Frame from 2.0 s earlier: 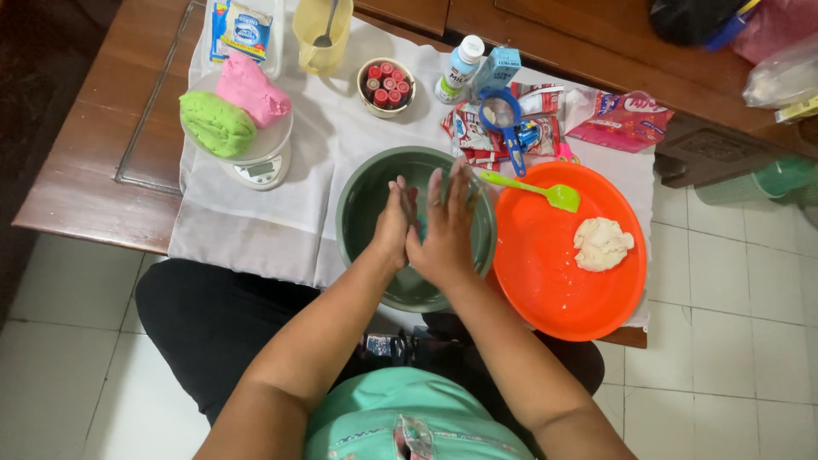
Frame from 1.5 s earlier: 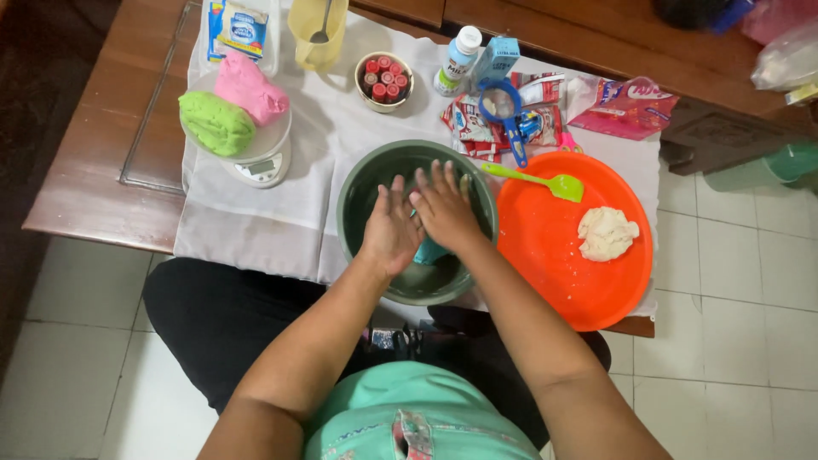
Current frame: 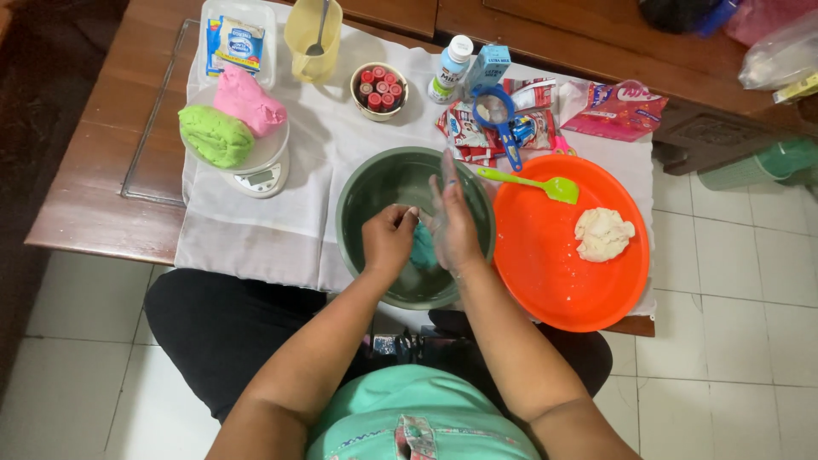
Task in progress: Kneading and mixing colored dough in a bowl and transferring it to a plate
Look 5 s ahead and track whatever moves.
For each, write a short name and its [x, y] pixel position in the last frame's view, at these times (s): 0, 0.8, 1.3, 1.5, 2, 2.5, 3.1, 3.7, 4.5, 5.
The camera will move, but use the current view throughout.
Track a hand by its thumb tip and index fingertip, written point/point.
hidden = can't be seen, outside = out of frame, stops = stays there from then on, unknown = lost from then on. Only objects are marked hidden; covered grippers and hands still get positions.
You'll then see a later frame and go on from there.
blue dough: [424, 247] [424, 247] [424, 247] [424, 247] [424, 247] [424, 247] [415, 243] [410, 253] [402, 267] [393, 275]
left hand: [414, 213]/[417, 217] [401, 204]/[405, 215] [386, 233]/[400, 214] [390, 221]/[407, 202] [351, 187]/[423, 205] [409, 224]/[414, 192] [358, 195]/[355, 174] [355, 192]/[353, 171] [358, 199]/[355, 177] [359, 204]/[356, 179]
right hand: [453, 181]/[453, 149] [445, 205]/[439, 164] [425, 217]/[433, 202] [431, 211]/[435, 195] [424, 200]/[411, 199] [434, 202]/[440, 194] [407, 254]/[426, 218] [350, 241]/[364, 243] [403, 268]/[394, 256] [391, 277]/[400, 271]

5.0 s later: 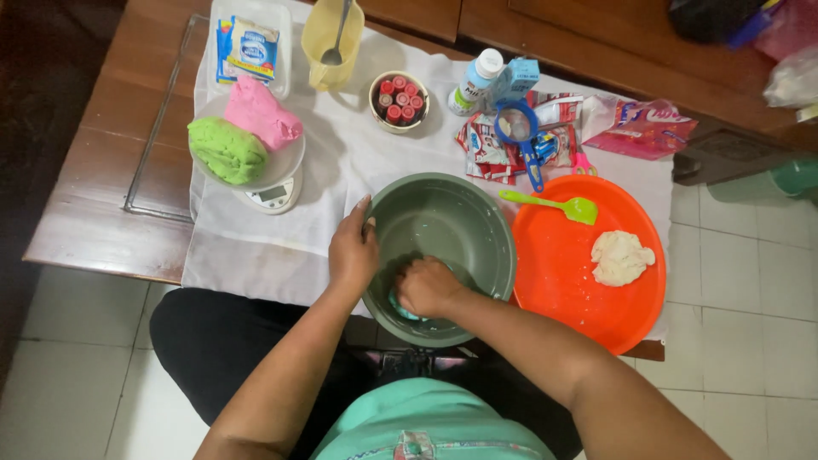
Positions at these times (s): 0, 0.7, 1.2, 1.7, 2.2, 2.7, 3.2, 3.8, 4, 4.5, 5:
blue dough: [406, 304] [399, 235] [416, 287] [420, 287] [424, 288] [419, 266] [413, 245] [418, 292] [410, 290] [444, 240] [431, 238]
left hand: [371, 225]/[368, 198] [373, 226]/[370, 197] [370, 227]/[366, 199] [371, 216]/[366, 193] [371, 223]/[367, 199] [369, 218]/[363, 194] [370, 228]/[366, 204] [372, 224]/[368, 202] [368, 218]/[364, 197] [363, 220]/[359, 200] [356, 214]/[351, 197]
right hand: [401, 296]/[410, 289] [405, 221]/[414, 211] [406, 269]/[399, 237] [369, 262]/[377, 261] [401, 243]/[415, 250] [398, 292]/[415, 293] [397, 230]/[406, 227] [409, 253]/[419, 267] [413, 299]/[410, 261] [442, 235]/[454, 213] [433, 229]/[438, 215]

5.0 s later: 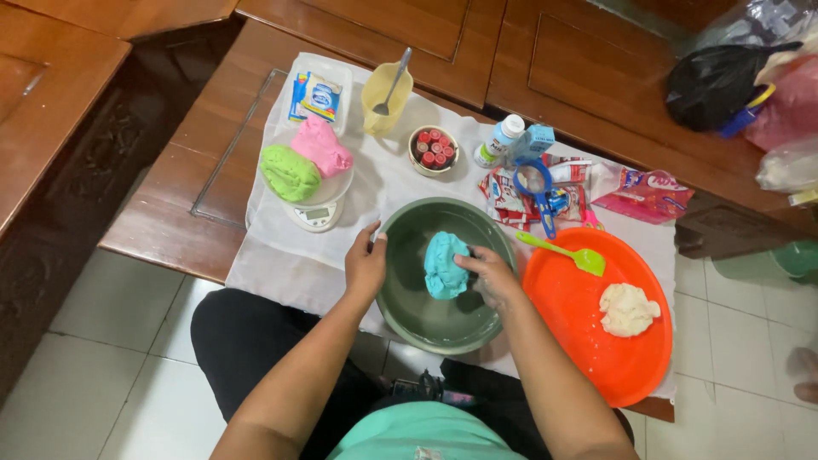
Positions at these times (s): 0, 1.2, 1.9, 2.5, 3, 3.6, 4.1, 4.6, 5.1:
blue dough: [446, 266] [304, 130] stops
dark green mixing bowl: [444, 275] [444, 267] [447, 258] [417, 245] [396, 238] stops
white dough: [628, 309] [628, 309] [628, 309] [618, 290] [620, 287] [622, 278] [625, 277] [630, 279] [551, 229]
orange plastic basin: [596, 317] [596, 317] [596, 317] [596, 317] [596, 317] [578, 295] [588, 309] [588, 317] [514, 261]
lime green spatula: [566, 252] [566, 252] [566, 252] [566, 252] [566, 252] [568, 233] [566, 246] [557, 262] [454, 239]
left hand: [383, 236]/[379, 223] [379, 227]/[373, 216] [381, 225]/[376, 217] [368, 218]/[367, 216] [493, 219]/[505, 198] [554, 235]/[535, 224] [558, 257]/[549, 246] [551, 276]/[545, 249] [456, 267]/[455, 213]
right hand: [449, 257]/[454, 247] [300, 118]/[312, 102] [352, 161]/[357, 147] [623, 271]/[647, 273] [645, 278]/[657, 279] [604, 284]/[648, 268] [610, 283]/[644, 269] [615, 286]/[653, 265] [528, 250]/[567, 209]

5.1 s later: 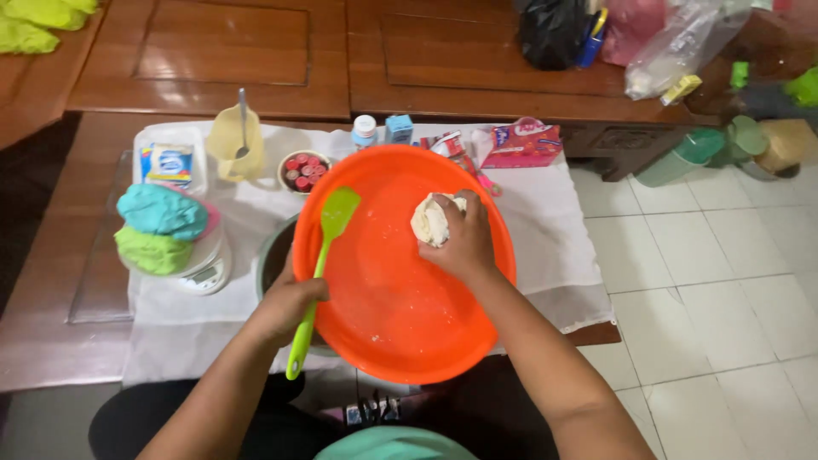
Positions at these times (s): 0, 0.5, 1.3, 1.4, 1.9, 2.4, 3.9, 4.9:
dark green mixing bowl: [279, 262] [279, 262] [279, 262] [279, 262] [279, 262] [279, 262] [279, 262] [356, 275]
white dough: [435, 218] [340, 242] [337, 279] [343, 283] [349, 279] stops
orange plastic basin: [403, 263] [218, 256] [170, 235] [186, 231] [257, 236] [299, 246] [529, 239] [524, 250]
lime green spatula: [321, 266] [151, 303] [104, 296] [118, 292] [179, 328] hidden [479, 255] [459, 258]
left hand: [330, 293]/[323, 238] [179, 328]/[148, 286] [141, 334]/[99, 292] [152, 332]/[118, 285] [192, 333]/[163, 247] [212, 337]/[240, 290] [501, 266]/[472, 252] [283, 271]/[273, 260]
right hand: [421, 246]/[436, 195] [338, 270]/[347, 217] [338, 296]/[332, 252] [352, 271]/[344, 235] [399, 205]/[356, 214] [407, 210]/[355, 216] [587, 225]/[603, 231] [419, 262]/[426, 245]

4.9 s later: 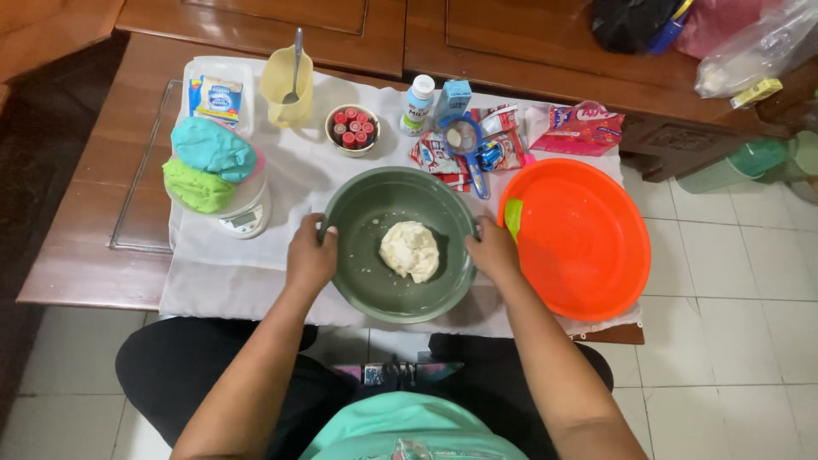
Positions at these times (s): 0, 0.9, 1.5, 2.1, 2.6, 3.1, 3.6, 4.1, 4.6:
dark green mixing bowl: [400, 244] [407, 259] [409, 258] [414, 262] [413, 257] [417, 273] [415, 266] [411, 252] [413, 258]
white dough: [409, 250] [400, 265] [406, 268] [396, 296] [395, 291] [413, 306] [412, 287] [383, 273] hidden
left hand: [334, 230]/[323, 217] [346, 228]/[343, 222] [347, 230]/[343, 225] [351, 229]/[348, 224] [350, 224]/[345, 219] [354, 240]/[348, 231] [351, 230]/[350, 224] [344, 245]/[339, 240] [344, 241]/[342, 238]
right hand: [468, 240]/[476, 223] [390, 258]/[396, 248] [384, 234]/[401, 238] [371, 280]/[376, 276] [353, 253]/[364, 253] [386, 276]/[385, 254] [387, 300]/[390, 289] [383, 247]/[398, 247] [356, 275]/[350, 270]

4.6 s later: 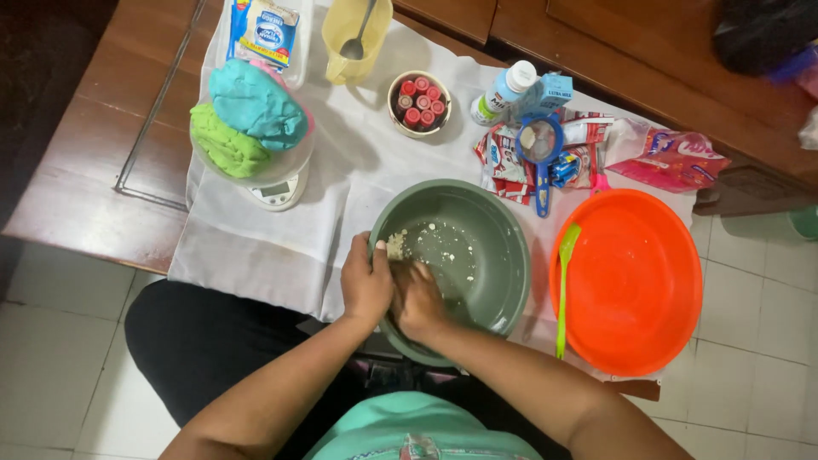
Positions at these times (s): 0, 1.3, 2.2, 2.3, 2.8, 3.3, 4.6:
left hand: [382, 244]/[377, 237] [385, 240]/[379, 230] [362, 240]/[342, 223] [381, 239]/[374, 226] [390, 232]/[390, 240] [389, 242]/[386, 247] [384, 257]/[383, 250]
right hand: [386, 283]/[379, 274] [383, 274]/[391, 261] [417, 263]/[421, 250] [412, 268]/[418, 246] [378, 269]/[383, 265] [419, 265]/[428, 264] [419, 278]/[420, 261]

